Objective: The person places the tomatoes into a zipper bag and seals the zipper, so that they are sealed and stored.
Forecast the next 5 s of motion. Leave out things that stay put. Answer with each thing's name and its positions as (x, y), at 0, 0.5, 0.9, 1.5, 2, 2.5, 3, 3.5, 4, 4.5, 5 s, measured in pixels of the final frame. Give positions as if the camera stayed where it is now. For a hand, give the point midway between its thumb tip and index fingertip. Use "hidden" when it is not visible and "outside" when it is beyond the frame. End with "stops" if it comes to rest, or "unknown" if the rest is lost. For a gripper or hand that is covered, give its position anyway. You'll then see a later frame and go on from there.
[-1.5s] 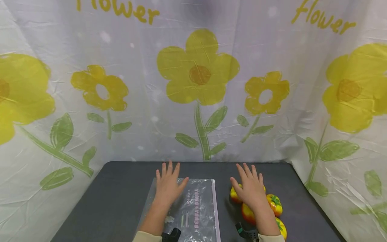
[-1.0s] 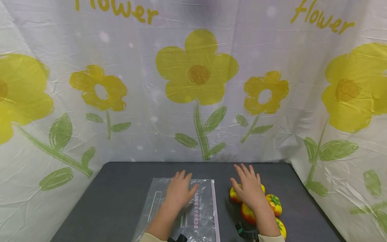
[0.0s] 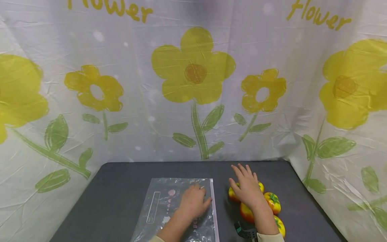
clear zipper bag: (179, 210) (179, 210) (179, 210) (179, 210) (179, 210) (178, 208) (178, 206) (176, 201) stops
left hand: (204, 198) (210, 211) (212, 218) (211, 217) (208, 210) (205, 206) (196, 199) (186, 190) stops
right hand: (227, 173) (227, 173) (227, 173) (225, 174) (219, 183) (212, 202) (214, 205) (216, 204) (213, 203) (211, 190) (231, 178)

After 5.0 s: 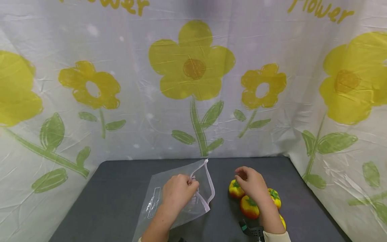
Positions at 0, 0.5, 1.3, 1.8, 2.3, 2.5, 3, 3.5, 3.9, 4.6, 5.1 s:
yellow-red tomato: (255, 184) (255, 184) (253, 183) (252, 175) (231, 178) (224, 179) (210, 183) (207, 189) (198, 189) stops
right hand: (232, 175) (250, 175) (251, 182) (249, 174) (228, 176) (221, 177) (207, 182) (206, 183) (213, 178) (232, 179) (234, 183)

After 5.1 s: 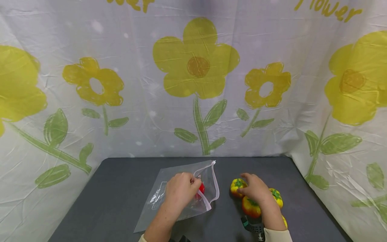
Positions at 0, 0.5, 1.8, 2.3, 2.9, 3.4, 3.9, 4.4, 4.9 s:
yellow-red tomato: (238, 188) (236, 187) (216, 182) (209, 184) (206, 193) stops
right hand: (236, 183) (233, 185) (214, 181) (208, 183) (206, 185) (215, 180) (243, 177) (264, 183) (271, 196)

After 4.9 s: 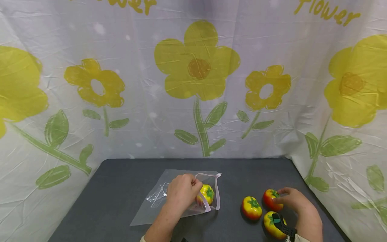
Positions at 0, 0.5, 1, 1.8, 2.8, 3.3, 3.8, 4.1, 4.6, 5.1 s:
clear zipper bag: (175, 195) (175, 195) (175, 195) (175, 195) (169, 201) (169, 201) (168, 199) stops
yellow-red tomato: (273, 200) (272, 198) (261, 185) (233, 188) (212, 196) (204, 197) (206, 197) (201, 198) stops
right hand: (271, 197) (269, 195) (258, 184) (230, 187) (211, 195) (204, 193) (208, 190) (213, 188) (236, 189) (247, 203)

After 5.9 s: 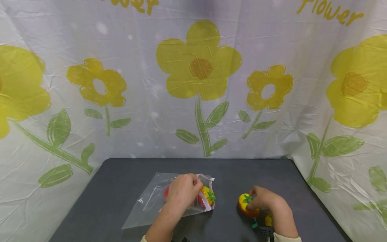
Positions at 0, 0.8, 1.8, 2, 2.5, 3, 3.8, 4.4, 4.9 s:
yellow-red tomato: (248, 204) (225, 201) (210, 197) (208, 196) (204, 196) (203, 199) stops
yellow-red tomato: (270, 221) (270, 221) (270, 221) (270, 221) (270, 221) (270, 221) (270, 221) (274, 227) (268, 229)
right hand: (244, 201) (223, 200) (208, 195) (205, 194) (201, 194) (204, 198) (231, 189) (267, 207) (259, 210)

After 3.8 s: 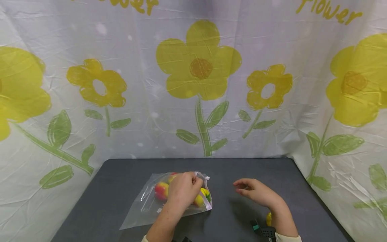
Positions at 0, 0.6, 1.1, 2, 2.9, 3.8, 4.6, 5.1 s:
yellow-red tomato: (270, 220) (276, 225) (270, 228) (260, 231) (236, 207) (205, 202) (193, 202) (194, 200)
right hand: (232, 188) (267, 207) (259, 209) (256, 223) (236, 201) (208, 200) (198, 199) (201, 213)

